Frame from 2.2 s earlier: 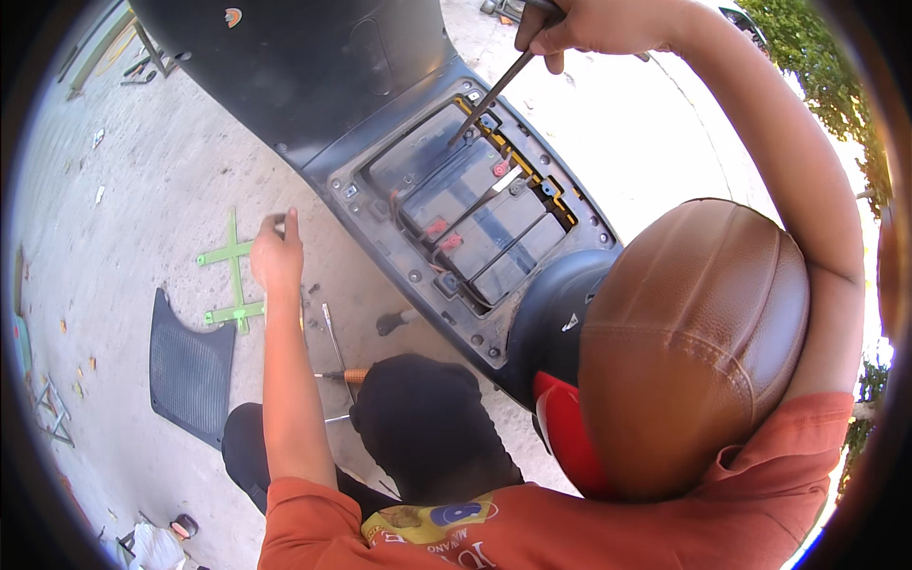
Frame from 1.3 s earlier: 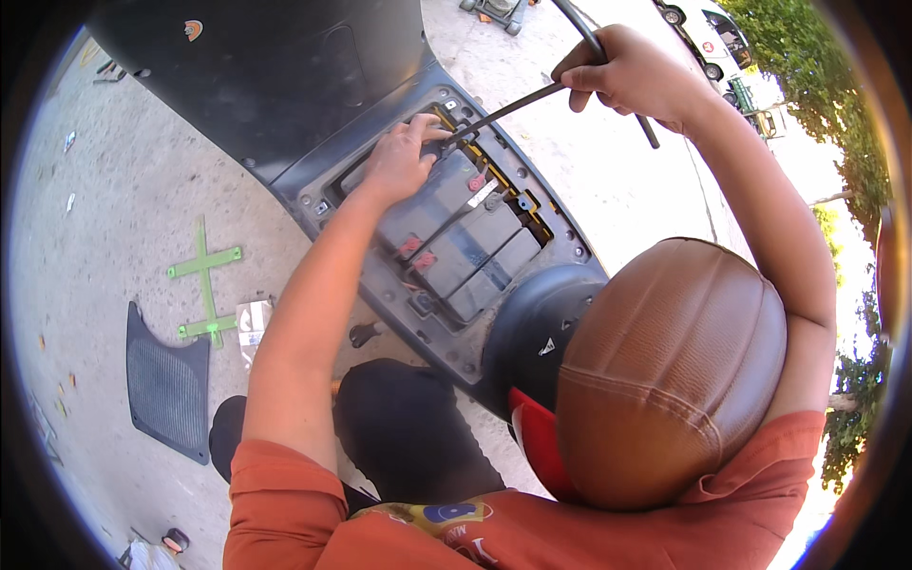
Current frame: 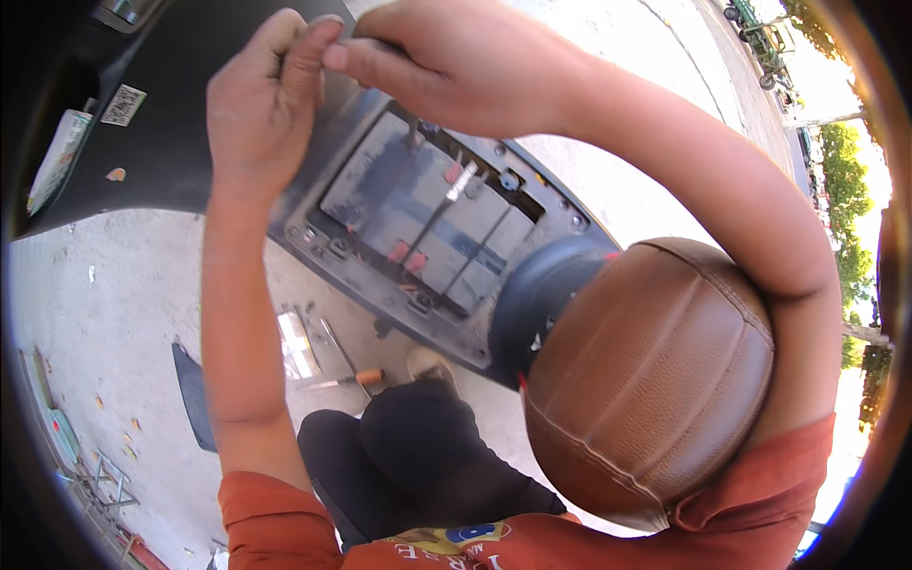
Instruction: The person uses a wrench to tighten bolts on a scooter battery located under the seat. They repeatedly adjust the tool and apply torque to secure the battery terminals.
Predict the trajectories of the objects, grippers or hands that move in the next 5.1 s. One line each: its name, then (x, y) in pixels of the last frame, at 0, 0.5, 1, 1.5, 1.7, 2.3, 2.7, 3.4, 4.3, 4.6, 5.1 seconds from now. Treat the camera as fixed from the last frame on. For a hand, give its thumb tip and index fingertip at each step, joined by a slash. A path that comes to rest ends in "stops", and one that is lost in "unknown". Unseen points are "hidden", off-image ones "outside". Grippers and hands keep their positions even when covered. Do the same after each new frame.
T-handle socket wrench: (413, 128) (402, 116) (435, 102) (452, 94) (432, 95) (408, 105) (432, 74) stops
left hand: (308, 20)/(313, 53) (358, 88)/(328, 126) (474, 159)/(461, 186) (394, 231)/(402, 230) (367, 202)/(375, 192) (417, 141)/(423, 121) (422, 119)/(429, 108) (426, 120)/(424, 115) stops
right hand: (349, 59)/(413, 72) (412, 85)/(411, 69) (452, 49)/(485, 22) (476, 50)/(448, 8) (469, 63)/(442, 50) (486, 67)/(406, 76) (444, 65)/(414, 50) (455, 4)/(418, 14) outside (465, 34)/(436, 24) (462, 14)/(429, 11)

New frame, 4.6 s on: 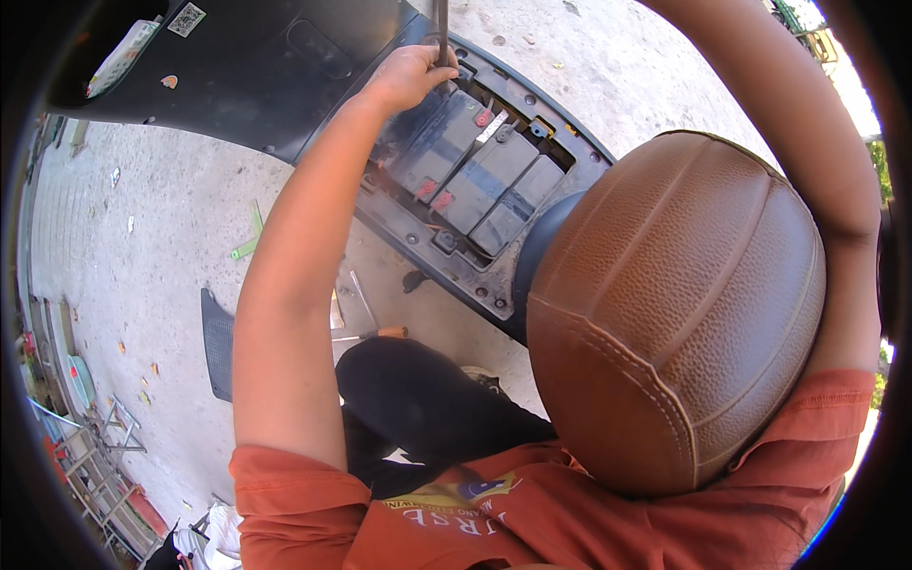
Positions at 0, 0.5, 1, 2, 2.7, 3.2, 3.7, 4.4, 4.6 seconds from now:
T-handle socket wrench: (443, 26) (447, 23) (442, 25) (436, 27) (446, 22) (441, 23) (446, 20) (454, 30) (467, 29)
left hand: (452, 73)/(449, 71) (455, 76)/(454, 74) (451, 78)/(450, 76) (452, 84)/(449, 79) (457, 84)/(450, 81) (454, 84)/(447, 82) (457, 85)/(449, 84) (440, 92)/(445, 78) (441, 88)/(445, 76)

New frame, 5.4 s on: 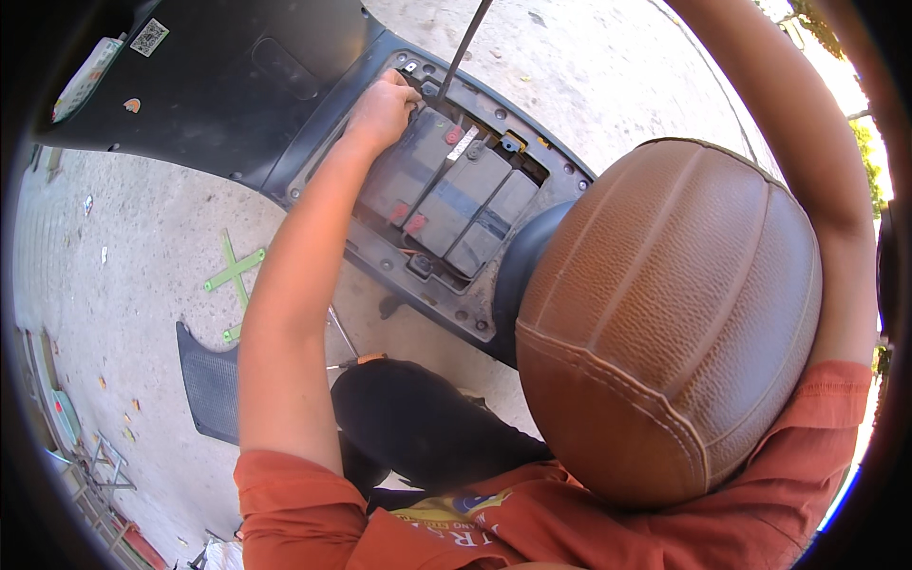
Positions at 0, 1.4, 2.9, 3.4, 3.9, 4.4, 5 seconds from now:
T-handle socket wrench: (465, 43) (472, 50) (473, 74) (475, 77) (473, 76) (482, 55) (481, 57)
black battery cable: (408, 108) (391, 136) (388, 153) stops
left hand: (414, 105)/(421, 98) (392, 139)/(394, 123) (351, 183)/(339, 178) (321, 173)/(309, 171) (313, 184)/(312, 173) (330, 181)/(327, 172) (329, 177)/(325, 167)
right hand: outside outside outside/(492, 4) (510, 3)/(497, 12) (509, 3)/(502, 13) (500, 18)/(495, 23) (498, 26)/(489, 29)

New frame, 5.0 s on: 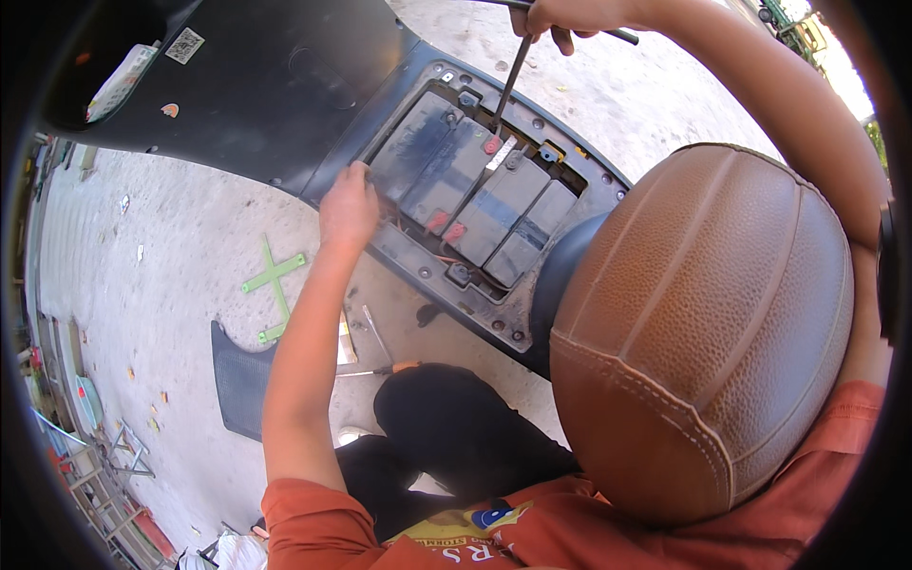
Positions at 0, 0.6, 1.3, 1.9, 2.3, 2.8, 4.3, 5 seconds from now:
T-handle socket wrench: (516, 66) (520, 60) (513, 76) (509, 87) (509, 78) (498, 44) (497, 94) (499, 84)
black battery cable: (430, 157) (436, 140) (322, 207) (306, 228) (392, 141) stops
left hand: (369, 184)/(365, 174) (447, 108)/(448, 103) (308, 188)/(335, 188) (378, 231)/(388, 216) (439, 214)/(431, 208) (439, 225)/(435, 224) (438, 219)/(431, 210) (456, 229)/(440, 221)
right hand: (530, 34)/(522, 37) (530, 23)/(522, 30) (535, 38)/(526, 43) (532, 36)/(524, 43) (524, 33)/(519, 42) outside/(517, 10) (519, 10)/(521, 17) (516, 8)/(522, 14)

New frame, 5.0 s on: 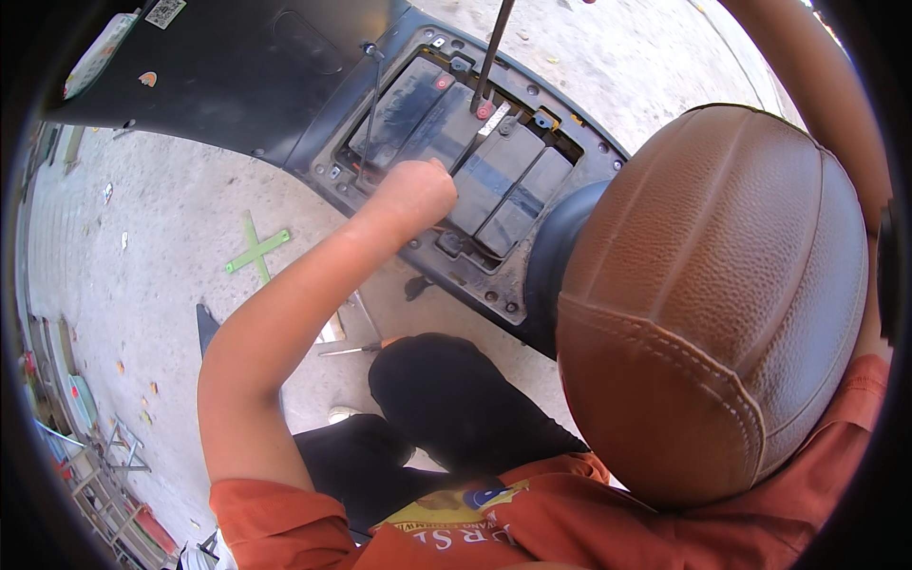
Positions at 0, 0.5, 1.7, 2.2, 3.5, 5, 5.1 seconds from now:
T-handle socket wrench: (494, 43) (497, 39) (494, 56) (486, 62) (490, 64) (489, 72) (489, 73)
left hand: (444, 199)/(427, 191) (431, 190)/(419, 180) (431, 191)/(424, 187) (444, 202)/(425, 191) (443, 172)/(438, 168) (425, 201)/(426, 195) (430, 203)/(427, 195)

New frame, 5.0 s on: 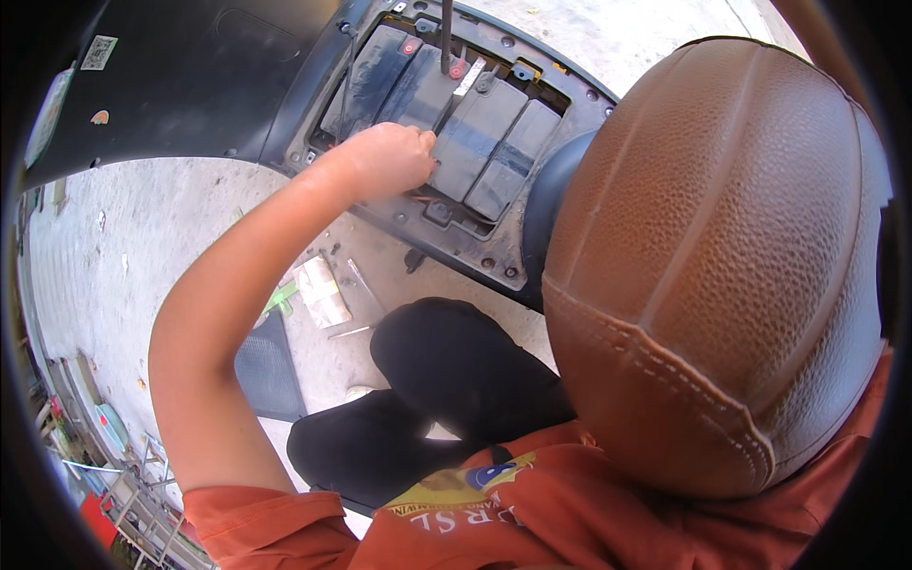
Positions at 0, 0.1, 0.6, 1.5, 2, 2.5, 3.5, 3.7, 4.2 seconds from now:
T-handle socket wrench: (446, 28) (445, 30) (450, 21) (409, 31) (424, 63) (384, 100) (397, 60) (393, 74) (411, 85)
black battery cable: (348, 80) (348, 80) (348, 80) (348, 80) (348, 80) (348, 80) (344, 107) (350, 105) (349, 100)
left hand: (410, 171)/(411, 165) (415, 172)/(411, 165) (412, 150)/(422, 144) (406, 148)/(409, 133) (396, 161)/(391, 128) (385, 163)/(357, 152) (374, 169)/(366, 168) (376, 165)/(373, 164) (377, 152)/(373, 150)
right hand: outside outside outside outside outside (393, 47)/(410, 45) (393, 0)/(398, 6) (397, 9)/(406, 14) (411, 15)/(428, 15)

